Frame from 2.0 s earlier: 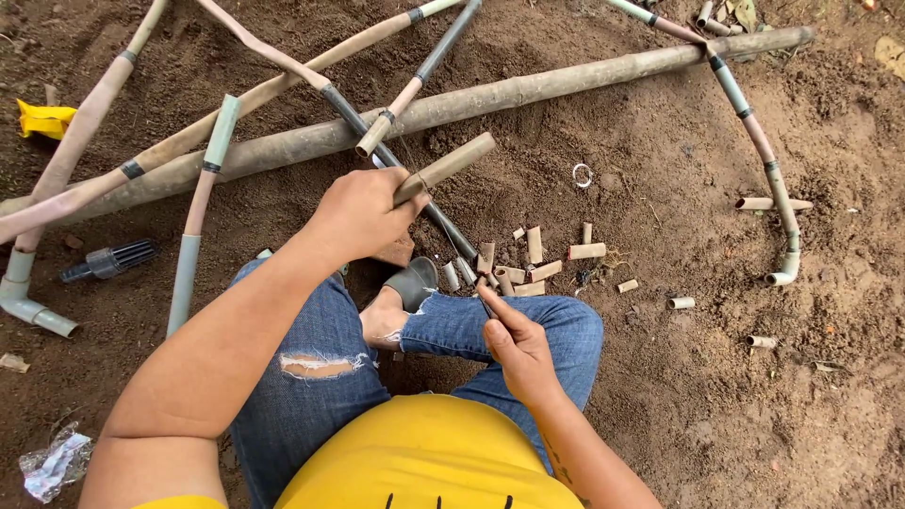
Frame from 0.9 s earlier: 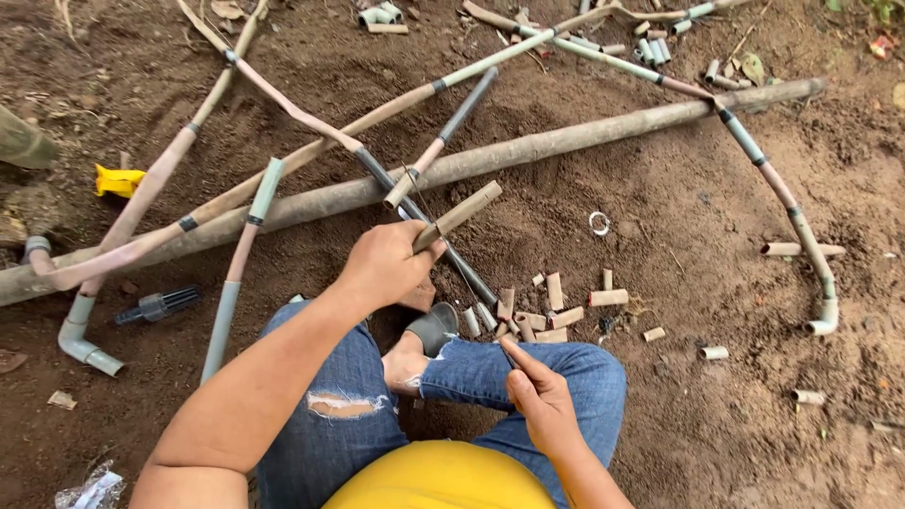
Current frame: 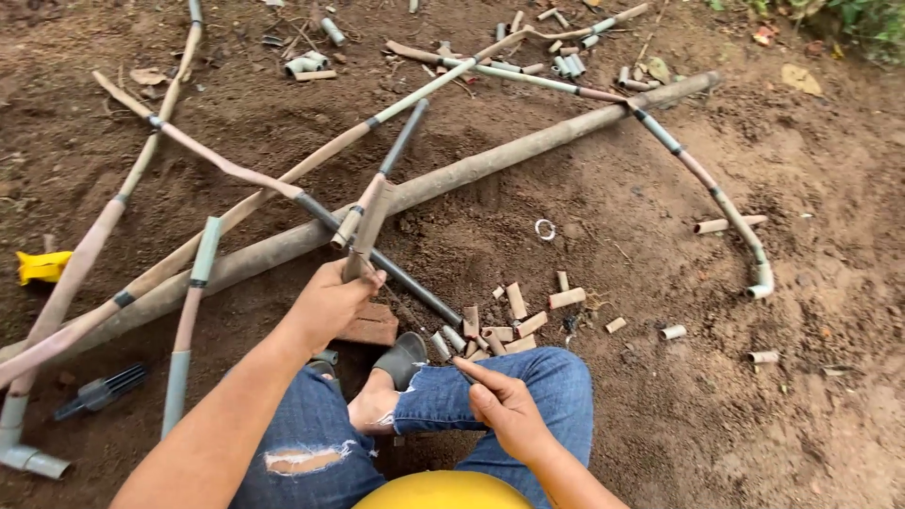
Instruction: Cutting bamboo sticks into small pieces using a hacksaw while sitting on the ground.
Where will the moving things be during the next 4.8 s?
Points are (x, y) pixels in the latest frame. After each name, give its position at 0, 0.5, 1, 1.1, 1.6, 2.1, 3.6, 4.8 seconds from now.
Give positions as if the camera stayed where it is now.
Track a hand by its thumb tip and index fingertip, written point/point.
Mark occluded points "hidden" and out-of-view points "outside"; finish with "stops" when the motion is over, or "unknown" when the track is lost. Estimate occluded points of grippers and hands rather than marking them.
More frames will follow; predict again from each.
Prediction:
short tan tube stick: (368, 233) (353, 224) (380, 243) (381, 246) (399, 265) (408, 258) (389, 239) (403, 254)
hacksaw blade: (410, 320) (437, 266) (401, 274) (399, 268) (382, 240) (383, 228) (385, 258) (395, 269)
left hand: (378, 276)/(370, 285) (326, 239)/(361, 251) (366, 272)/(371, 252) (368, 272)/(373, 254) (381, 286)/(384, 280) (390, 288)/(382, 263) (372, 268)/(364, 278) (384, 290)/(379, 296)
right hand: (471, 388)/(456, 361) (492, 376)/(474, 354) (460, 384)/(441, 363) (457, 382)/(438, 358) (438, 361)/(434, 310) (440, 351)/(436, 304) (447, 369)/(438, 331) (451, 381)/(447, 345)

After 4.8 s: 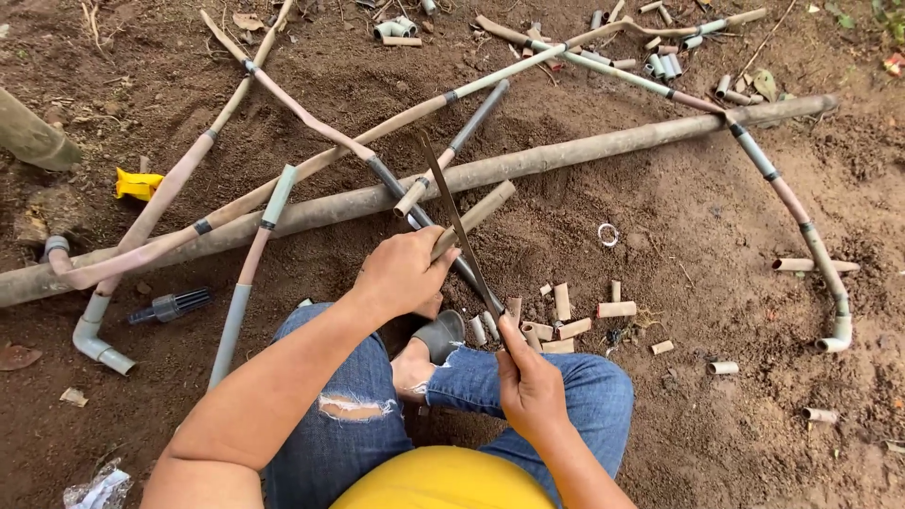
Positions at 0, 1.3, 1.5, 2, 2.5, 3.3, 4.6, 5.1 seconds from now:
short tan tube stick: (471, 221) (479, 230) (466, 208) (501, 250) (474, 216) (452, 203) (480, 225) (453, 198)
hacksaw blade: (461, 235) (457, 225) (460, 237) (456, 219) (459, 226) (470, 263) (462, 218) (448, 212)
left hand: (448, 253)/(441, 259) (451, 245)/(438, 256) (443, 235)/(434, 244) (458, 265)/(457, 268) (450, 250)/(443, 262) (434, 240)/(432, 242) (449, 240)/(456, 250) (445, 221)/(449, 257)
right hand: (501, 353)/(502, 318) (501, 346)/(499, 310) (504, 355)/(503, 320) (503, 346)/(501, 308) (508, 346)/(505, 308) (517, 352)/(510, 320) (506, 344)/(505, 301) (515, 339)/(510, 301)

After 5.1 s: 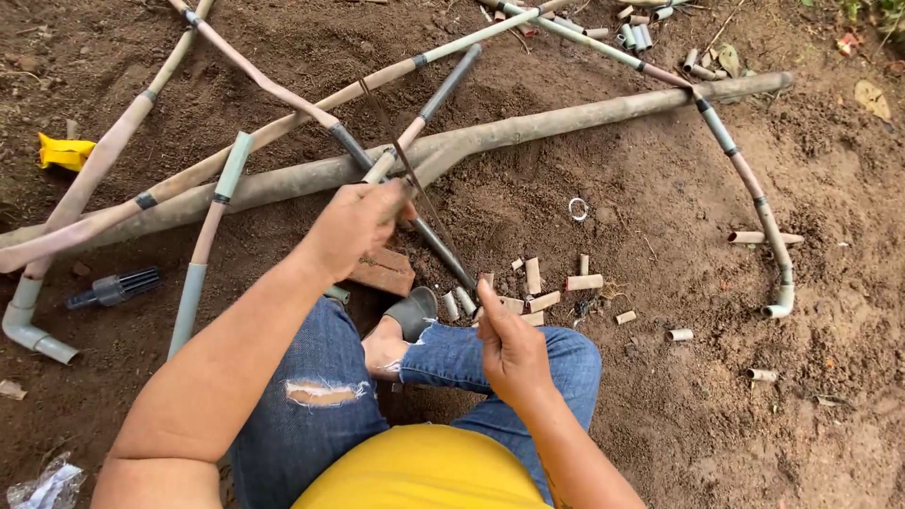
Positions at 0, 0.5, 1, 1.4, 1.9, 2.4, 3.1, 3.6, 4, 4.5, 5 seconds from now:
short tan tube stick: (423, 173) (388, 147) (410, 173) (424, 185) (437, 206) (438, 214) (441, 219) (448, 216) (452, 221) (464, 229) (459, 226)
hacksaw blade: (417, 188) (480, 209) (465, 214) (447, 225) (423, 216) (421, 226) (426, 229) (432, 225) (439, 235) (438, 214) (441, 231)
left hand: (415, 197)/(418, 235) (356, 154)/(391, 191) (393, 192)/(421, 191) (410, 220)/(405, 213) (407, 220)/(406, 242) (407, 231)/(410, 246) (407, 233)/(418, 248) (416, 239)/(425, 247) (424, 242)/(428, 256) stops
right hand: (485, 319)/(481, 281) (509, 330)/(511, 291) (483, 350)/(498, 306) (474, 354)/(486, 312) (474, 339)/(476, 297) (475, 345)/(472, 307) (479, 350)/(475, 309) stops

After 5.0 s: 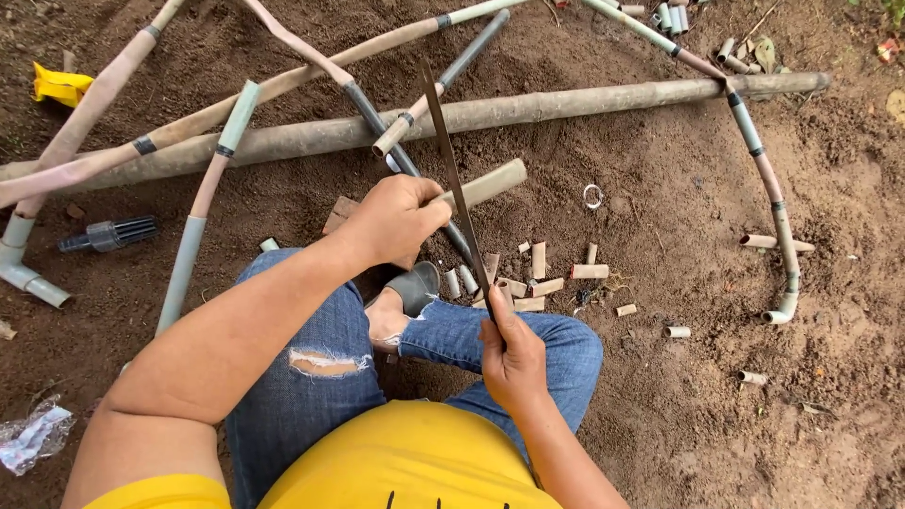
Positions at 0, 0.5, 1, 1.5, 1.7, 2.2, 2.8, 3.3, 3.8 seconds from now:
hacksaw blade: (458, 195) (455, 190) (460, 182) (451, 187) (454, 186) (454, 171) (450, 167) (454, 197) (452, 178)

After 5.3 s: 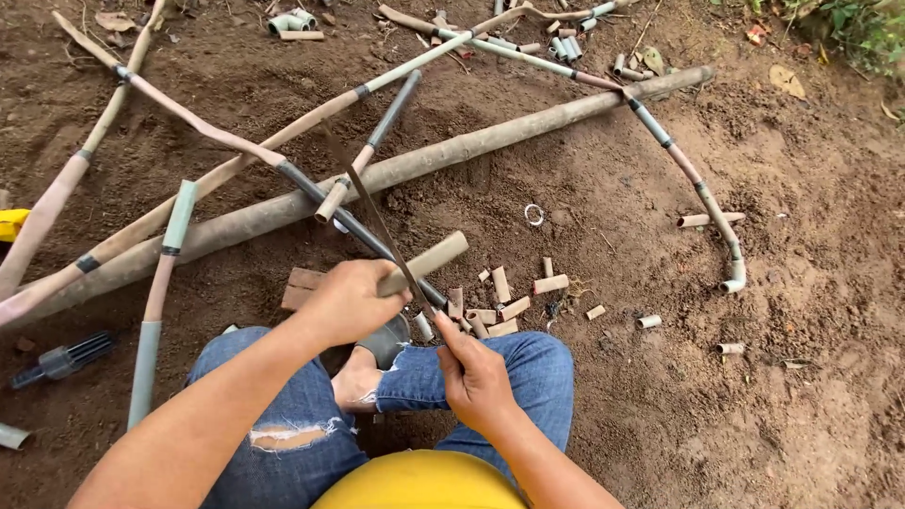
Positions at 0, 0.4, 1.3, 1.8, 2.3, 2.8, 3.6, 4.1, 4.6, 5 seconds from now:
short tan tube stick: (423, 264) (399, 234) (418, 242) (433, 247) (434, 260) (389, 242) (432, 267) (396, 245) (420, 269) (392, 242)
hacksaw blade: (389, 243) (380, 234) (410, 257) (446, 251) (418, 252) (390, 271) (408, 260) (388, 262) (381, 241) (375, 254)
left hand: (395, 295)/(397, 295) (386, 279)/(386, 281) (387, 288)/(394, 286) (403, 291)/(407, 295) (400, 295)/(396, 289) (374, 301)/(377, 290) (393, 302)/(400, 297) (375, 290)/(382, 283) (384, 311)/(394, 300) (365, 294)/(377, 288)
right hand: (443, 352)/(437, 316) (447, 355)/(440, 321) (457, 364)/(455, 327) (474, 342)/(475, 308) (456, 357)/(454, 319) (448, 371)/(438, 334) (453, 365)/(446, 325) (447, 365)/(438, 332) stops

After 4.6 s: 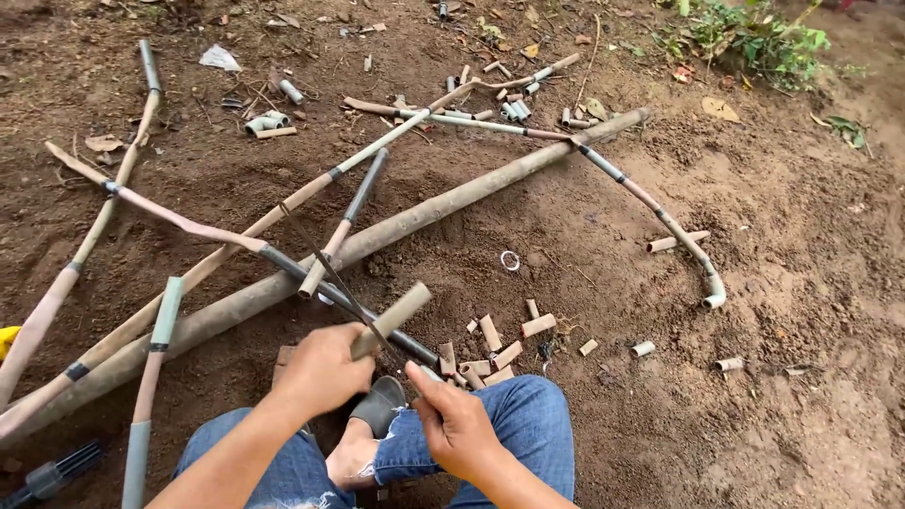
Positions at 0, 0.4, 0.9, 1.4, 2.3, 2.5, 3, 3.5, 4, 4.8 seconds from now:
short tan tube stick: (390, 320) (360, 297) (391, 314) (355, 296) (373, 304) (372, 305) (358, 293) (350, 285) (337, 282) (367, 287)
hacksaw blade: (349, 298) (346, 311) (364, 310) (352, 320) (364, 320) (364, 324) (356, 319) (357, 312) (392, 322) (374, 309)
left hand: (359, 364)/(370, 353) (339, 350)/(350, 343) (359, 351)/(366, 346) (338, 345)/(346, 339) (352, 349)/(360, 348) (352, 348)/(359, 349) (340, 337)/(353, 333) (334, 329)/(336, 332) (330, 307)/(332, 314) (344, 321)/(331, 314)
right hand: (422, 406)/(406, 368) (426, 412)/(408, 375) (426, 406)/(413, 370) (427, 421)/(415, 384) (433, 419)/(419, 381) (441, 421)/(429, 383) (441, 425)/(427, 387) (442, 423)/(431, 385) (438, 427)/(436, 379) (424, 433)/(425, 382)

